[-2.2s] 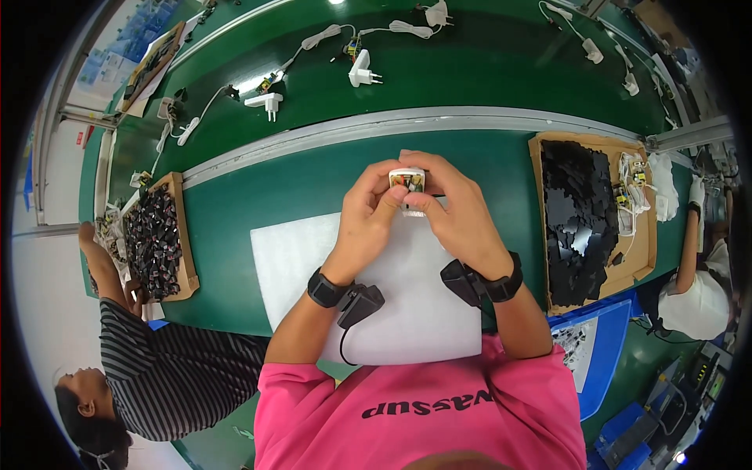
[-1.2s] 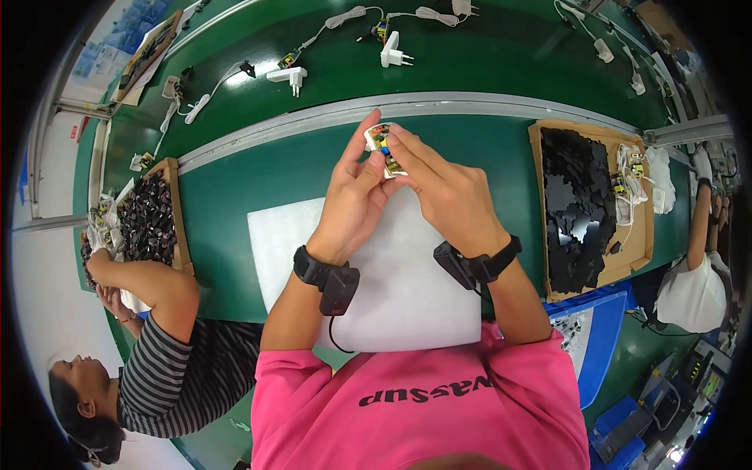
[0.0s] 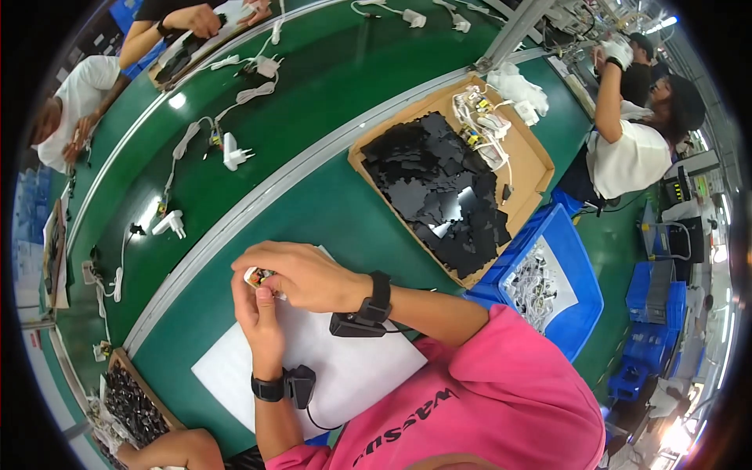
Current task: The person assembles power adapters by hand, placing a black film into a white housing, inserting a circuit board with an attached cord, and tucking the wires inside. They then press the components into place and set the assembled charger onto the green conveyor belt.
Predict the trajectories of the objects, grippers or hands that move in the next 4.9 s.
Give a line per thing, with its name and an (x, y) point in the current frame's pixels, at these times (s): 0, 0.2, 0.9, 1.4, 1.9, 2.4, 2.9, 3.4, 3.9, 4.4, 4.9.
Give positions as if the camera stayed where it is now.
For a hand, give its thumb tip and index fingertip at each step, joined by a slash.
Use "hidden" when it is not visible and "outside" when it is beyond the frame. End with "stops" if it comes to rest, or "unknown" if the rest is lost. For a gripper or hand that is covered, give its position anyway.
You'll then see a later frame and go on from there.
white power adapter with circuit board and cord: (261, 280) (247, 283) (264, 282) (267, 277) (256, 277) (250, 280) (252, 281) (256, 280) (243, 287) stops
left hand: (261, 285)/(250, 258) (246, 289)/(246, 262) (251, 287)/(259, 264) (250, 287)/(258, 260) (247, 282)/(249, 258) (241, 281)/(241, 258) (244, 282)/(242, 257) (254, 281)/(250, 255) (245, 290)/(232, 263) (239, 293)/(231, 268) (242, 287)/(230, 261)
right hand: (274, 283)/(241, 268) (262, 288)/(231, 270) (265, 293)/(233, 271) (265, 292)/(236, 267) (261, 288)/(235, 263) (255, 281)/(238, 269) (257, 277)/(244, 271) (257, 281)/(239, 277) (258, 289)/(236, 286) (251, 288)/(234, 278) (253, 282)/(231, 281)

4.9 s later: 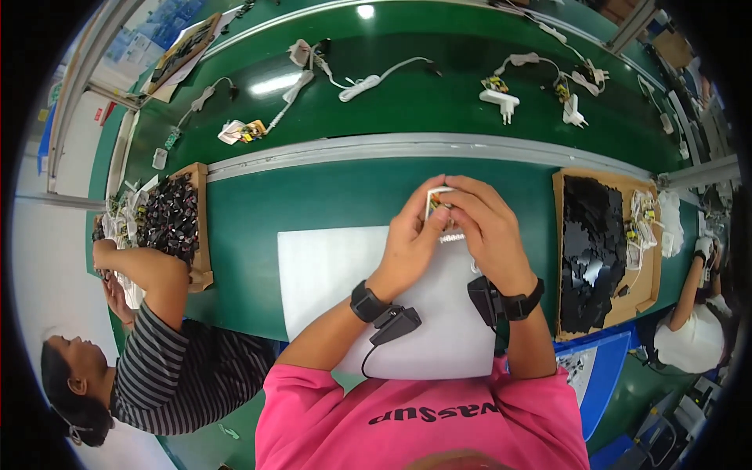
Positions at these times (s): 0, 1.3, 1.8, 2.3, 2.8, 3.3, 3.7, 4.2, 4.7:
white power adapter with circuit board and cord: (442, 209) (419, 207) (431, 208) (445, 223) (483, 176) (557, 34) (530, 52) stops
white power adapter with circuit board and cord: (499, 99) (499, 99) (499, 99) (499, 99) (499, 99) (499, 99) (499, 99) (517, 101) (626, 85)
left hand: (444, 205)/(441, 176) (413, 199)/(429, 189) (425, 214)/(430, 190) (443, 239)/(434, 179) (417, 213)/(410, 164) (410, 215)/(417, 187) (402, 220)/(408, 190) (401, 225)/(408, 197) (391, 221)/(400, 197)
right hand: (458, 210)/(446, 193) (435, 221)/(435, 202) (451, 233)/(453, 204) (459, 246)/(459, 211) (499, 191)/(485, 155) (579, 32)/(572, 23) (541, 55)/(546, 44) (547, 110)/(546, 86) (674, 96)/(659, 69)

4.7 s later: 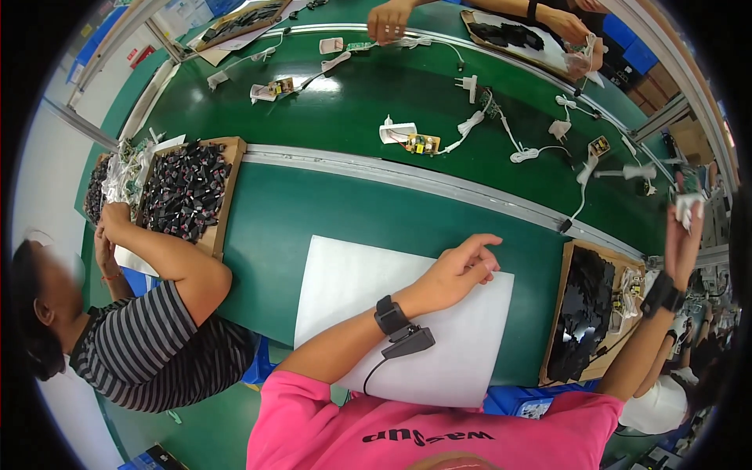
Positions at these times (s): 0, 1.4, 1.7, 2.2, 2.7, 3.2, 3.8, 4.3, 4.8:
white power adapter with circuit board and cord: (687, 207) (447, 263) (426, 249) (428, 244) (418, 240) (359, 183) (393, 222) (399, 223) (353, 217)
left hand: (490, 264)/(498, 243) (461, 283)/(469, 250) (438, 251)/(445, 227) (434, 274)/(447, 250) (418, 263)/(426, 256) (351, 193)/(365, 190) (399, 256)/(405, 242) (402, 247)/(407, 239) (333, 212)/(356, 208)
right hand: (696, 208)/(690, 186) (480, 278)/(484, 232) (472, 264)/(473, 247) (457, 250)/(457, 240) (456, 245)/(447, 220) (449, 242)/(453, 223) (418, 245)/(422, 222) (426, 225)/(444, 193) (443, 231)/(448, 210)

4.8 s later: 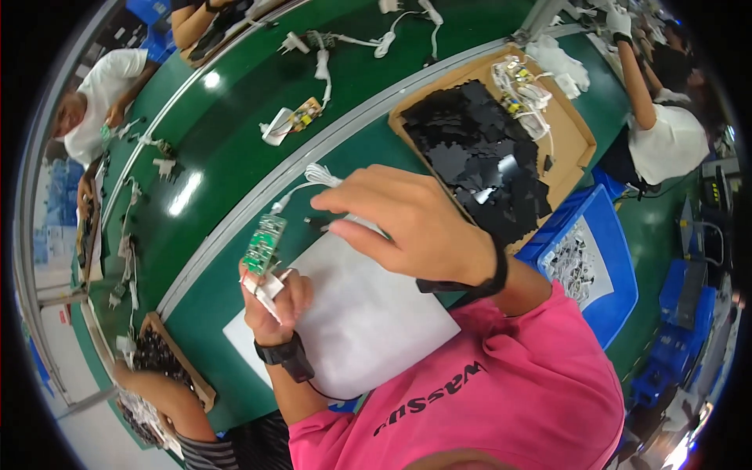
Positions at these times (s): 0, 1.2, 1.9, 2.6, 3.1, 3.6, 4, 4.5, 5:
white power adapter with circuit board and cord: (266, 278) (269, 262) (278, 243) (274, 244) (273, 246) (273, 246) (289, 241) (296, 251) (275, 249)
black insulating film piece: hidden (278, 232) (302, 242) (297, 224) (287, 237) (293, 236) (293, 256) (301, 258) (271, 250)
left hand: (249, 294)/(259, 268) (273, 254)/(277, 244) (288, 252)/(280, 223) (282, 255)/(273, 219) (287, 251)/(268, 222) (292, 251)/(275, 224) (305, 251)/(293, 224) (304, 258)/(305, 240) (276, 249)/(272, 232)
right hand: (340, 217)/(324, 193) (309, 224)/(281, 193) (309, 234)/(306, 224) (318, 227)/(304, 222) (315, 244)/(290, 235) (312, 224)/(293, 213) (312, 241)/(300, 236) (325, 241)/(292, 239) (322, 248)/(286, 233)

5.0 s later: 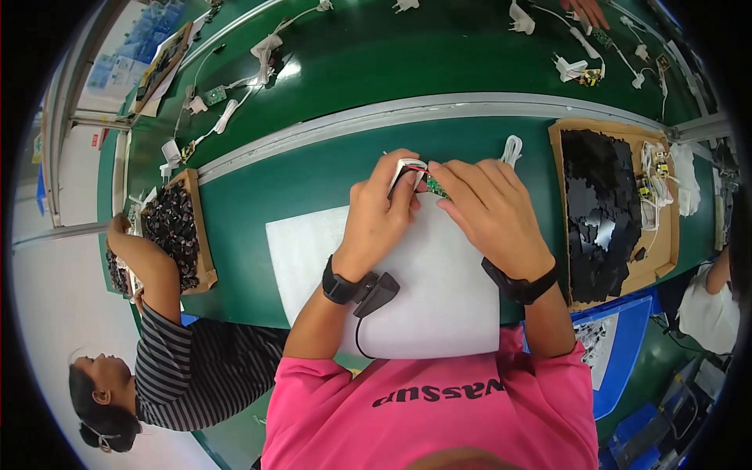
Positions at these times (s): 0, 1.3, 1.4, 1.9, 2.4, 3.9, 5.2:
white power adapter with circuit board and cord: (414, 177) (392, 197) (400, 194) (415, 198) (415, 198) (399, 193) (409, 190)
black insulating film piece: (407, 176) (384, 185) (391, 183) (404, 186) (402, 186) (391, 177) (397, 194)
left hand: (413, 178)/(418, 161) (385, 181)/(386, 162) (399, 185)/(400, 166) (413, 189)/(419, 164) (412, 189)/(418, 163) (398, 179)/(407, 155) (387, 175)/(406, 147)
right hand: (457, 205)/(441, 171) (420, 230)/(415, 210) (426, 229)/(419, 208) (442, 222)/(429, 206) (443, 222)/(427, 207) (427, 219)/(414, 201) (434, 198)/(415, 178)

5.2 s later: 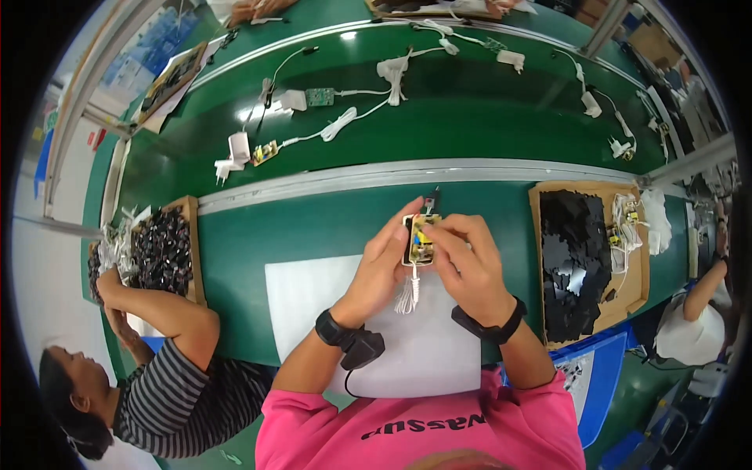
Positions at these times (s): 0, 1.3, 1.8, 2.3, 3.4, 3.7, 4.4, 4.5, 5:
white power adapter with circuit board and cord: (421, 239) (414, 233) (402, 233) (381, 232) (417, 240) (414, 243) (411, 241) (396, 234) (415, 239)
left hand: (404, 224)/(418, 201) (398, 220)/(420, 202) (382, 219)/(408, 203) (364, 215)/(391, 203) (408, 234)/(423, 223) (412, 241)/(421, 227) (393, 227)/(412, 218) (382, 222)/(403, 213) (426, 260)/(424, 227)
right hand: (441, 246)/(430, 227) (431, 252)/(414, 233) (419, 252)/(396, 236) (405, 250)/(384, 233) (439, 235)/(443, 207) (433, 242)/(435, 222) (434, 246)/(422, 236) (431, 250)/(416, 237) (438, 254)/(434, 224)

